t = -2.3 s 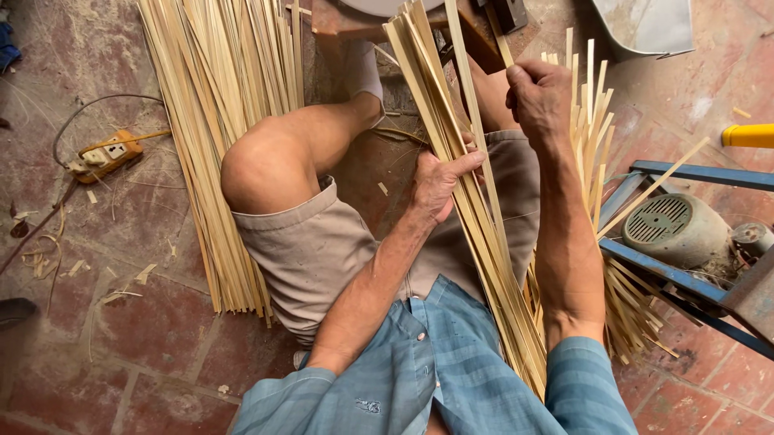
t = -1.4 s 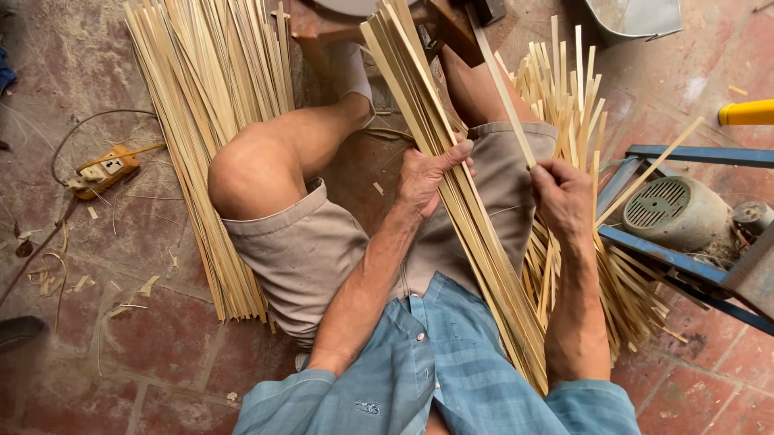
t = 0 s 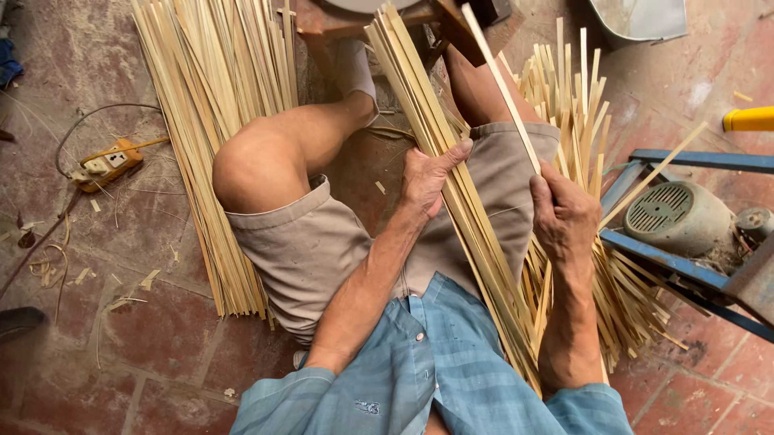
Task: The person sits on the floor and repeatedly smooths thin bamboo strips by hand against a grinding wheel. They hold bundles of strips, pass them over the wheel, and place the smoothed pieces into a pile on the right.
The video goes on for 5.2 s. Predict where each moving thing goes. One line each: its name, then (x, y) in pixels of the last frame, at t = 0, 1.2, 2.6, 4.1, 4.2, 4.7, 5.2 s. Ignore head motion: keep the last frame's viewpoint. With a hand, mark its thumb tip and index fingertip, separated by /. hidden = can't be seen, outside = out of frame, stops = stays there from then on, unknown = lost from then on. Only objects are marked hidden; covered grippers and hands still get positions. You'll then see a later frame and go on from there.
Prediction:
thin bamboo strip: hidden hidden hidden hidden hidden (527, 172) (515, 104)
right hand: (538, 174)/(539, 160) (514, 189)/(522, 176) (513, 193)/(513, 182) (491, 183)/(497, 163) (486, 176)/(486, 165) (522, 178)/(526, 162) (500, 83)/(504, 69)

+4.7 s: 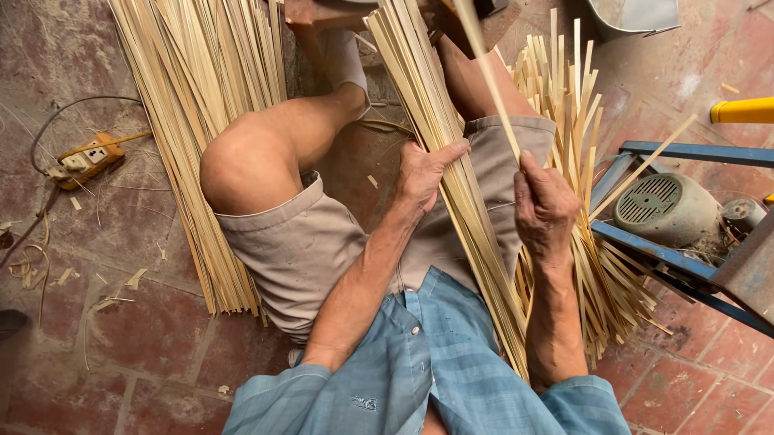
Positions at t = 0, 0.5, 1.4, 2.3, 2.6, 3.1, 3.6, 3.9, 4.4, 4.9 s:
thin bamboo strip: (522, 169) (509, 100) hidden hidden hidden hidden hidden hidden hidden hidden
thin bamboo strip: hidden hidden (492, 169) (508, 91) (572, 165) hidden hidden hidden hidden hidden
thin bamboo strip: hidden hidden hidden (464, 152) (470, 147) (530, 174) (508, 99) (565, 186) hidden hidden
thin bamboo strip: hidden hidden hidden hidden hidden hidden hidden hidden (497, 173) (521, 119)
left hand: (464, 145)/(463, 141) (465, 147)/(465, 142) (467, 143)/(463, 140) (465, 139)/(464, 134) (463, 134)/(460, 128) (457, 133)/(454, 131) (463, 141)/(458, 132) stops
right hand: (517, 174)/(521, 159) (494, 79)/(498, 64) (496, 173)/(493, 166) (494, 47)/(489, 59) (557, 143)/(564, 136) (526, 153)/(523, 151) (492, 45)/(485, 57) (537, 116)/(532, 127) (498, 171)/(493, 172) (503, 67)/(499, 57)

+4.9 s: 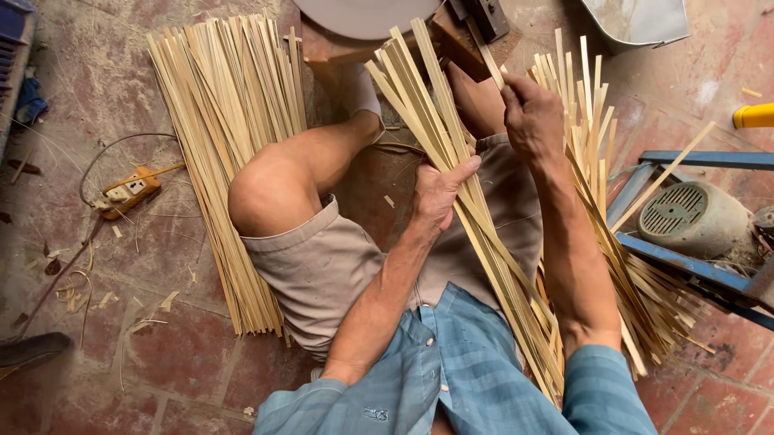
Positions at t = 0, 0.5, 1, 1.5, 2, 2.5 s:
thin bamboo strip: (528, 139) (572, 190) hidden hidden hidden hidden
thin bamboo strip: hidden hidden (516, 188) (539, 169) (516, 121) (584, 203)
right hand: (509, 92)/(505, 83) (549, 128)/(547, 137) (510, 186)/(503, 188) (526, 146)/(523, 151) (497, 75)/(492, 78) (565, 184)/(575, 174)

